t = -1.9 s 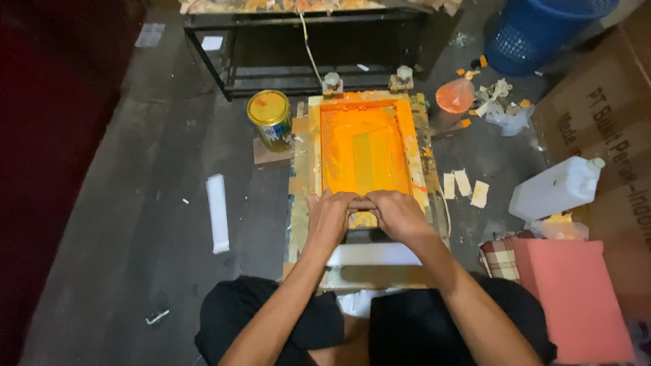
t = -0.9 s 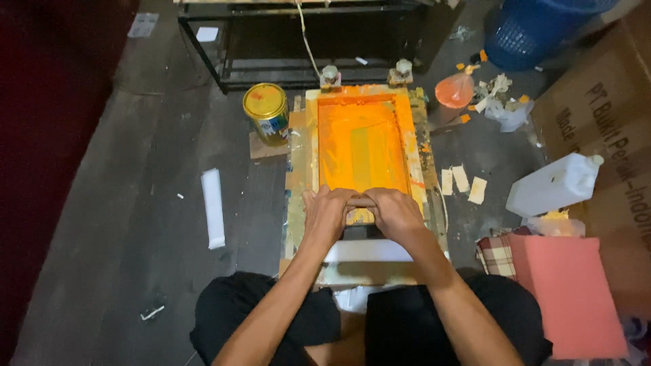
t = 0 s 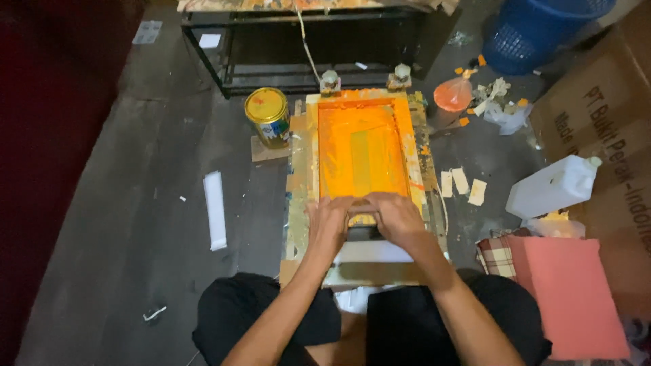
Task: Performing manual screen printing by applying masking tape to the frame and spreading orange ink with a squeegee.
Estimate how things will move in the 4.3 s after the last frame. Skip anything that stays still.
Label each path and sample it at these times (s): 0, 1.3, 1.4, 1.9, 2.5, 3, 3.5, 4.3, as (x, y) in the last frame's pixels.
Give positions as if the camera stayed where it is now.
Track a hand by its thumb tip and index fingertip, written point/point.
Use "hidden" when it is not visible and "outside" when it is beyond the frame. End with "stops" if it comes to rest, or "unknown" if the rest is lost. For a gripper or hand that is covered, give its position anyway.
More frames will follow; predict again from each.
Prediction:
wooden squeegee: (360, 205) (357, 166) (355, 163) (359, 203) (359, 150) (365, 204) (357, 149) (358, 159)
left hand: (348, 208)/(357, 206) (341, 170)/(353, 167) (341, 165)/(352, 160) (345, 207)/(358, 200) (342, 156)/(357, 150) (353, 207)/(361, 201) (339, 156)/(352, 153) (343, 163)/(355, 162)
right hand: (372, 206)/(369, 211) (372, 170)/(367, 172) (371, 166)/(366, 169) (374, 206)/(372, 208) (374, 154)/(367, 158) (379, 206)/(373, 208) (375, 153)/(372, 157) (375, 164)/(368, 164)

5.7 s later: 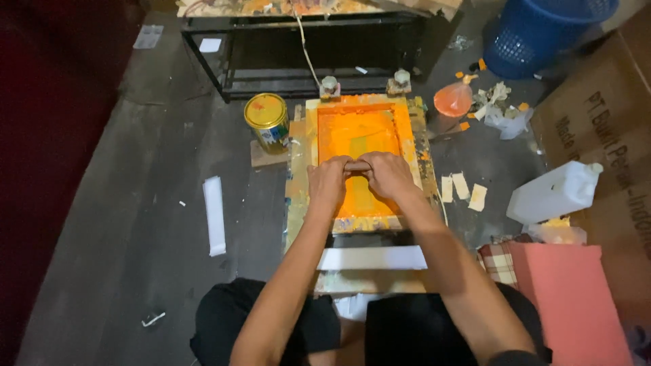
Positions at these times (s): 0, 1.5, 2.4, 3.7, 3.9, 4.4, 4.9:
wooden squeegee: (357, 166) (361, 208) (358, 213) (353, 177) (353, 168) (359, 209) (354, 168)
left hand: (342, 171)/(354, 165) (346, 212)/(350, 213) (342, 212)/(351, 213) (335, 183)/(348, 180) (335, 174)/(348, 176) (346, 209)/(354, 211) (337, 173)/(350, 173)
right hand: (373, 170)/(368, 175) (375, 209)/(366, 212) (371, 213)/(373, 218) (371, 180)/(362, 182) (370, 169)/(364, 176) (373, 211)/(372, 213) (369, 170)/(366, 176)

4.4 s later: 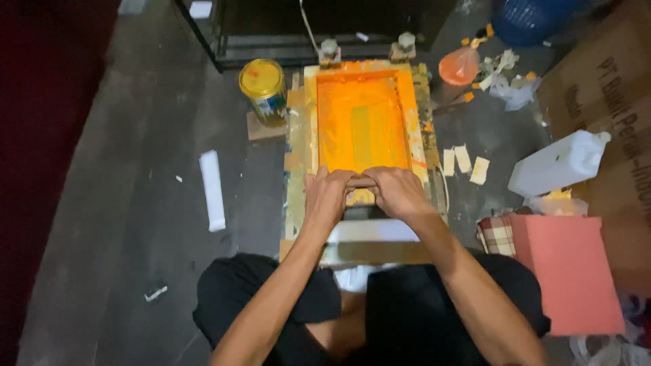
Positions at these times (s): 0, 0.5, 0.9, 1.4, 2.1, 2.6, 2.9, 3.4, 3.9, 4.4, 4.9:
wooden squeegee: (361, 182) (358, 138) (370, 194) (358, 135) (369, 172) (359, 128) (363, 181) (361, 124) (360, 181) (359, 131) (364, 175)
left hand: (349, 182)/(356, 185) (339, 146)/(353, 146) (351, 192)/(360, 200) (338, 141)/(354, 135) (347, 176)/(358, 180) (343, 138)/(355, 140) (351, 182)/(356, 184) (343, 136)/(356, 133) (347, 182)/(357, 187) (339, 143)/(353, 136) (347, 178)/(357, 173)
right hand: (376, 184)/(375, 186) (372, 143)/(370, 149) (378, 192)/(376, 196) (374, 140)/(369, 143) (379, 179)/(378, 183) (376, 137)/(369, 140) (379, 184)/(373, 183) (377, 136)/(372, 141) (378, 184)/(375, 188) (374, 139)/(369, 142) (379, 173)/(374, 180)

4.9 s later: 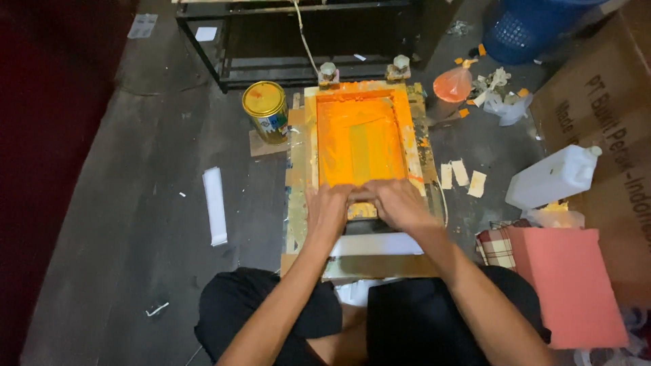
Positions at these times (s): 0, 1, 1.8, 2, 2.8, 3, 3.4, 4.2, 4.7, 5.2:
wooden squeegee: (362, 193) (360, 203) (408, 178) (412, 181) (414, 172) stops
wooden screen frame with orange ink: (362, 148) (362, 148) (369, 166) (370, 166) (367, 165) (368, 161) (368, 153) (365, 131) (366, 128) (367, 152)
thin white strip: hidden hidden hidden hidden hidden hidden (370, 218) (364, 197) (365, 203) (367, 262)
left hand: (346, 198)/(356, 193) (346, 208)/(354, 210) (331, 213)/(320, 195) (335, 218)/(313, 196) (330, 232)/(308, 204) (328, 223)/(306, 195) (310, 209)/(301, 190) (363, 221)/(358, 220) (361, 235)/(365, 233) (335, 240)/(346, 237)
right hand: (378, 193)/(373, 199) (375, 204)/(372, 210) (407, 188)/(420, 178) (411, 190)/(429, 177) (418, 230)/(445, 194) (426, 215)/(463, 186) (431, 200)/(462, 183) (434, 162)/(457, 156) (435, 159)/(459, 154) (426, 219)/(448, 208)

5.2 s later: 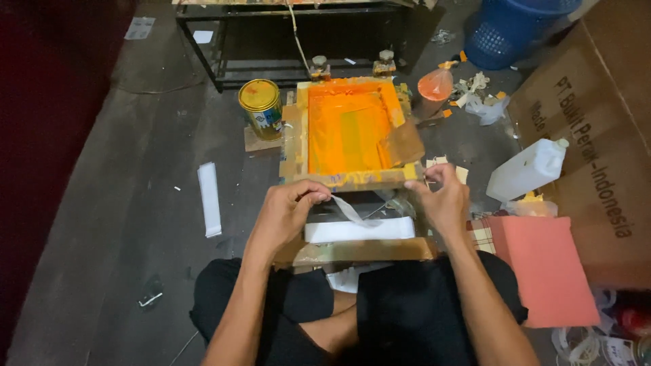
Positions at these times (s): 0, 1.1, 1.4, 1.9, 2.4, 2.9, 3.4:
thin white strip: (351, 212) (186, 172) (168, 180) (178, 184) (179, 183) (199, 191) (199, 191)
left hand: (321, 196)/(331, 193) (177, 205)/(182, 199) (163, 228)/(165, 220) (162, 207)/(159, 207) (174, 203)/(171, 201) (220, 193)/(217, 180) (317, 233)/(322, 217)
right hand: (407, 185)/(427, 174) (197, 171)/(201, 169) (188, 197)/(192, 196) (198, 193)/(198, 200) (195, 199)/(194, 200) (242, 191)/(239, 182) (348, 214)/(342, 209)

